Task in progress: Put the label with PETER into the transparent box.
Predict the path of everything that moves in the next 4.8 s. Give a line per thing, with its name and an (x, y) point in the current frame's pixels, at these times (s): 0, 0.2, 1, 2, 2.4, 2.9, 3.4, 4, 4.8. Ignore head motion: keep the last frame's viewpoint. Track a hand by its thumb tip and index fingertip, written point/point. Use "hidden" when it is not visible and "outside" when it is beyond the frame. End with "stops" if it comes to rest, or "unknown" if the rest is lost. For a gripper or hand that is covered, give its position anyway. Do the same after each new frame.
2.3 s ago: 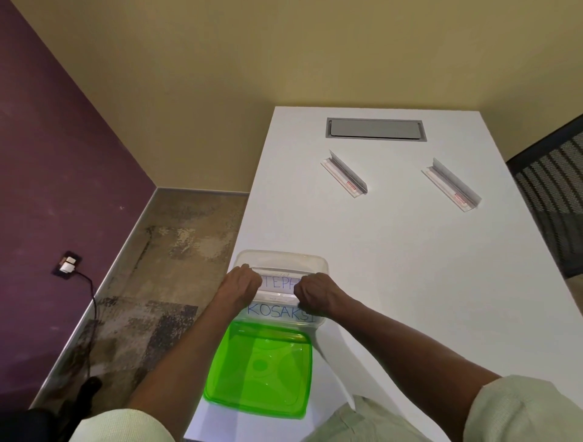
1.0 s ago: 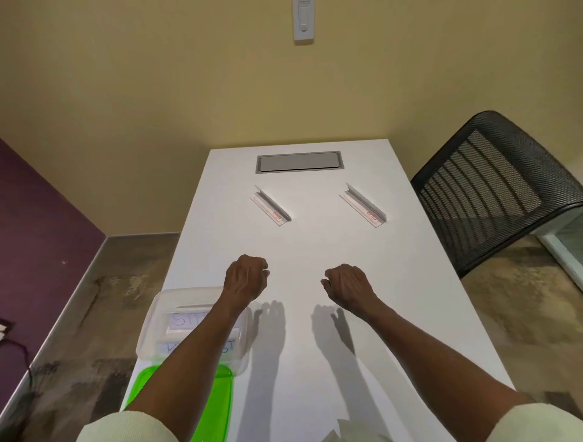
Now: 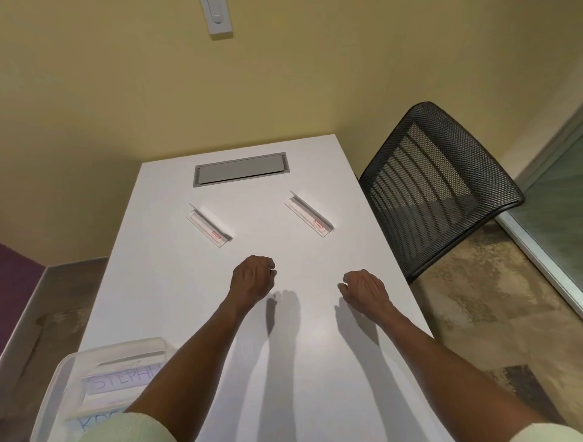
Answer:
PETER name label: (310, 214) (310, 214) (310, 214) (310, 215) (304, 218) (299, 227) (300, 241) (300, 251) (300, 251)
left hand: (272, 269)/(271, 265) (274, 250)/(275, 251) (273, 201)/(279, 201) (287, 191)/(288, 194) (276, 199)/(278, 208) (268, 231)/(266, 230) (270, 248)/(268, 253) (269, 257)/(267, 262) (267, 267)/(266, 245)
right hand: (344, 282)/(352, 288) (348, 274)/(355, 282) (344, 237)/(341, 243) (334, 224)/(331, 230) (333, 224)/(330, 230) (332, 230)/(333, 233) (335, 240)/(334, 236) (335, 253)/(338, 254) (339, 248)/(335, 238)

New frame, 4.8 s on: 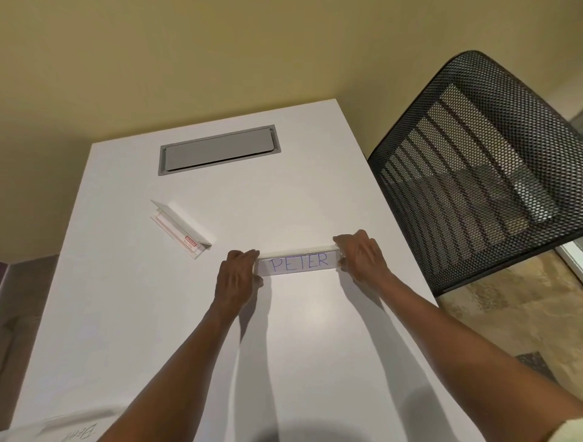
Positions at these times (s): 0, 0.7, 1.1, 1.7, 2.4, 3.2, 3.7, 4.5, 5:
PETER name label: (299, 262) (297, 262) (298, 263) (284, 263) (221, 316) (101, 412) outside outside outside
left hand: (256, 288)/(254, 259) (256, 261)/(262, 260) (254, 265)/(258, 261) (224, 279)/(232, 268) (135, 352)/(145, 319) outside outside outside unknown
right hand: (349, 260)/(343, 247) (341, 253)/(331, 244) (341, 253)/(333, 245) (334, 264)/(332, 257) (288, 338)/(281, 329) outside/(137, 434) outside outside outside

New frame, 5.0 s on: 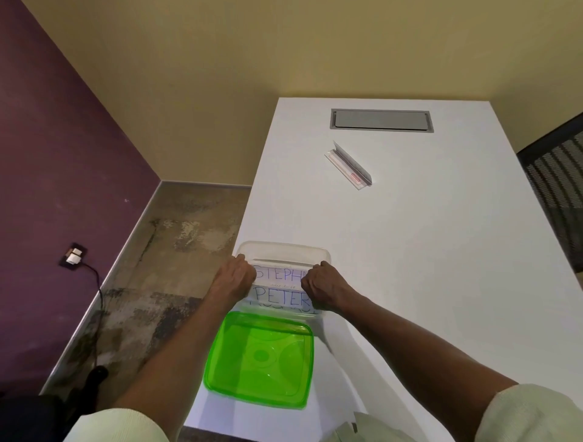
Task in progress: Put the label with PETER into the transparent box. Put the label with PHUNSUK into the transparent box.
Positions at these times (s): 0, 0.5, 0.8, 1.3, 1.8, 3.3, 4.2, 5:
right hand: (314, 284)/(315, 285) (316, 289)/(316, 288) (307, 288)/(316, 281) (370, 257)/(386, 264) (433, 244)/(445, 251) (399, 193)/(405, 195) (376, 176)/(382, 177) (375, 178)/(380, 177)

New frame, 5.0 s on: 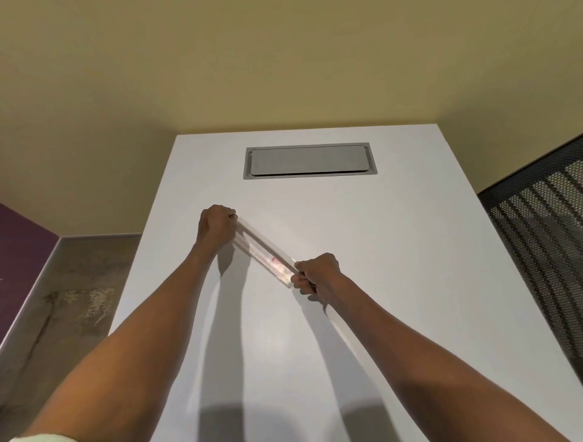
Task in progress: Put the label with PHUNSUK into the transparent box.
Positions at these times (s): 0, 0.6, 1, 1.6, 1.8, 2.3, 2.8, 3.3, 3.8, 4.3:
PHUNSUK name label: (264, 252) (293, 257) (315, 285) (323, 316) (322, 315) (321, 315) (320, 314) (321, 314) (319, 319) (302, 348)
left hand: (222, 223)/(227, 222) (243, 261)/(236, 252) (270, 303)/(267, 297) (277, 331)/(275, 339) (276, 333)/(275, 339) (263, 333)/(263, 301) (263, 342)/(271, 315) (270, 314)/(276, 313) (265, 320)/(270, 312) (214, 375)/(229, 352)
right hand: (299, 271)/(304, 276) (342, 280)/(352, 290) (367, 295)/(368, 294) (376, 330)/(394, 338) (375, 328)/(389, 337) (377, 318)/(373, 294) (377, 323)/(369, 305) (371, 309)/(360, 294) (370, 314)/(361, 297) (380, 349)/(373, 343)

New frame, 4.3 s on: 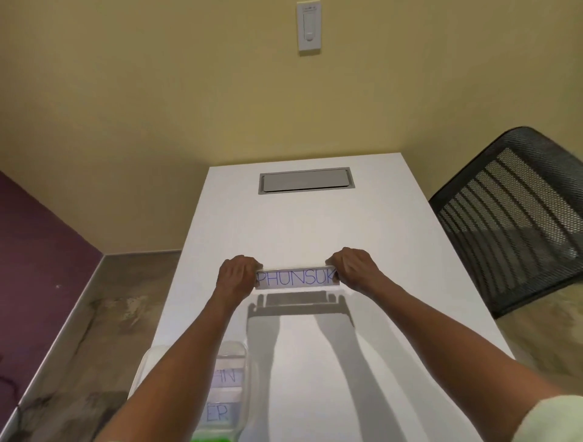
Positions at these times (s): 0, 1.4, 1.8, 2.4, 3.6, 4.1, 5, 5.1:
PHUNSUK name label: (296, 277) (186, 368) (193, 376) (190, 377) (201, 380) stops
transparent plastic box: (214, 390) (214, 390) (214, 390) (214, 390) (214, 390) (214, 390) (202, 384) (204, 383)
left hand: (245, 292)/(253, 278) (132, 377)/(144, 358) (138, 372)/(150, 364) (132, 383)/(142, 382) (148, 381)/(155, 377) (121, 367)/(130, 373) (132, 387)/(134, 383) (134, 384)/(136, 381)
right hand: (341, 273)/(338, 271) (233, 362)/(232, 357) (248, 383)/(235, 382) (243, 371)/(228, 383) (230, 372)/(226, 379) (238, 357)/(238, 373) (241, 387)/(244, 395) (245, 386)/(245, 393)

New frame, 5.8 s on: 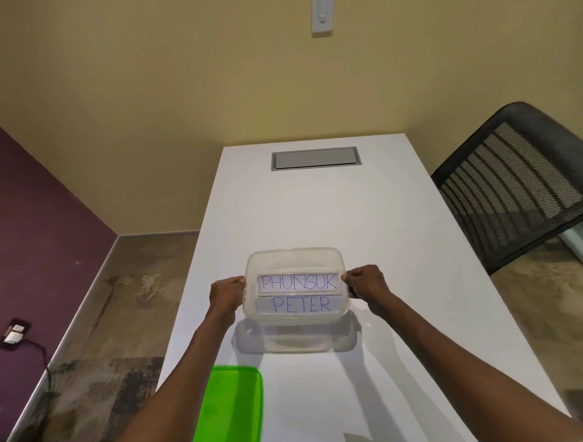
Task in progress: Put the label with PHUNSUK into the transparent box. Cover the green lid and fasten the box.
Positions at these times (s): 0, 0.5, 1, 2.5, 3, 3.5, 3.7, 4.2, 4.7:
transparent plastic box: (296, 286) (338, 265) (342, 264) stops
green plastic lid: (228, 406) (228, 406) (228, 406) (228, 406) (228, 406) (217, 411) (217, 411) (221, 385) (255, 313)
left hand: (244, 283)/(250, 281) (288, 265)/(297, 264) (298, 262)/(306, 260) (223, 305)/(228, 297) (177, 364)/(183, 350) (178, 394)/(174, 382) (178, 396)/(173, 387) (181, 362)/(175, 355) (221, 288)/(208, 280)
right hand: (344, 278)/(345, 286) (382, 257)/(384, 264) (384, 256)/(386, 264) (322, 278)/(318, 274) (277, 343)/(282, 344) (260, 390)/(269, 382) (263, 396)/(268, 389) (266, 371)/(272, 372) (300, 316)/(310, 319)

